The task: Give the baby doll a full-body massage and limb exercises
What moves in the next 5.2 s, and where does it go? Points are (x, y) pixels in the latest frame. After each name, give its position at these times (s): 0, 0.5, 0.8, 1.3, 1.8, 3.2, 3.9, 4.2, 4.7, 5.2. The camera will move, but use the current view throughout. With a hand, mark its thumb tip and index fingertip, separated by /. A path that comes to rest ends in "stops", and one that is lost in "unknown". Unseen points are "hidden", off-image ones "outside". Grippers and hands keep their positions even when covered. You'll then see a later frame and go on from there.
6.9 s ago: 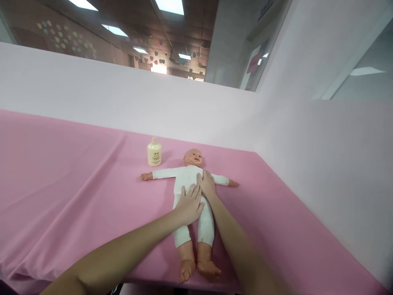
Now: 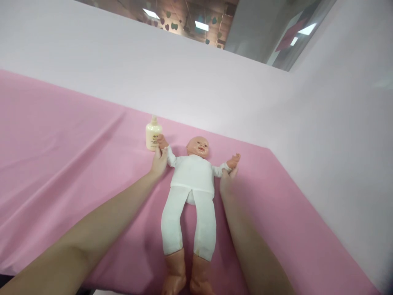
left hand: (166, 147)/(165, 142) (164, 147)/(159, 143) (168, 147)/(164, 139) (185, 162)/(188, 153) (158, 145)/(158, 139) (184, 160)/(187, 151) (153, 148)/(153, 144) (174, 151)/(174, 143) (183, 161)/(189, 155) unknown

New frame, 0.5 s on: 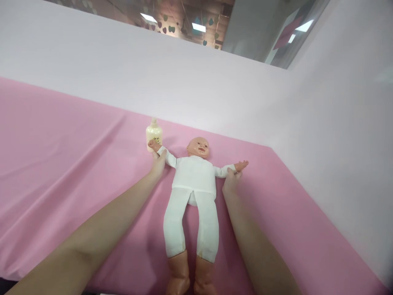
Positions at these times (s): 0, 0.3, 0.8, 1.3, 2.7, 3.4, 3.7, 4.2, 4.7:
left hand: (164, 149)/(160, 145) (169, 149)/(164, 140) (186, 163)/(189, 154) (159, 147)/(158, 142) (184, 161)/(188, 152) (154, 150)/(153, 146) (174, 153)/(174, 144) (184, 162)/(189, 156) unknown

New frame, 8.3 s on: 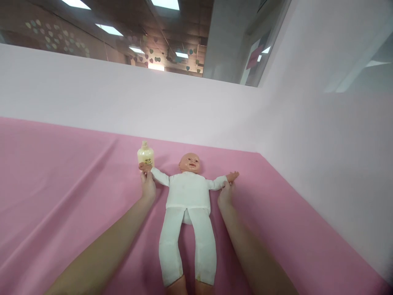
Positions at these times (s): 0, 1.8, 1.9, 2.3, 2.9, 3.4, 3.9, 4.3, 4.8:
left hand: (150, 170)/(149, 167) (178, 179)/(180, 170) (178, 179)/(180, 170) (156, 170)/(157, 166) (162, 171)/(160, 163) (177, 179)/(179, 171) (151, 170)/(153, 168) (152, 169)/(151, 166) (176, 179)/(180, 170)

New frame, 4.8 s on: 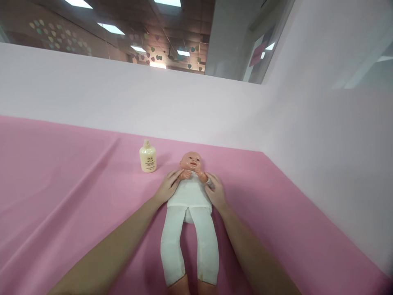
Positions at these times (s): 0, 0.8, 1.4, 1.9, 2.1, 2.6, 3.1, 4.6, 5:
left hand: (178, 178)/(182, 169) (152, 169)/(146, 164) (179, 178)/(183, 170) (157, 168)/(156, 164) (151, 170)/(151, 169) (159, 168)/(158, 164) (177, 177)/(181, 170) (173, 173)/(174, 163) (177, 180)/(184, 170)
right hand: (206, 183)/(205, 172) (227, 179)/(232, 172) (208, 185)/(204, 174) (218, 178)/(222, 168) (225, 178)/(230, 169) (223, 177)/(228, 169) (208, 186)/(202, 175) (213, 180)/(215, 169) (209, 185)/(203, 174)

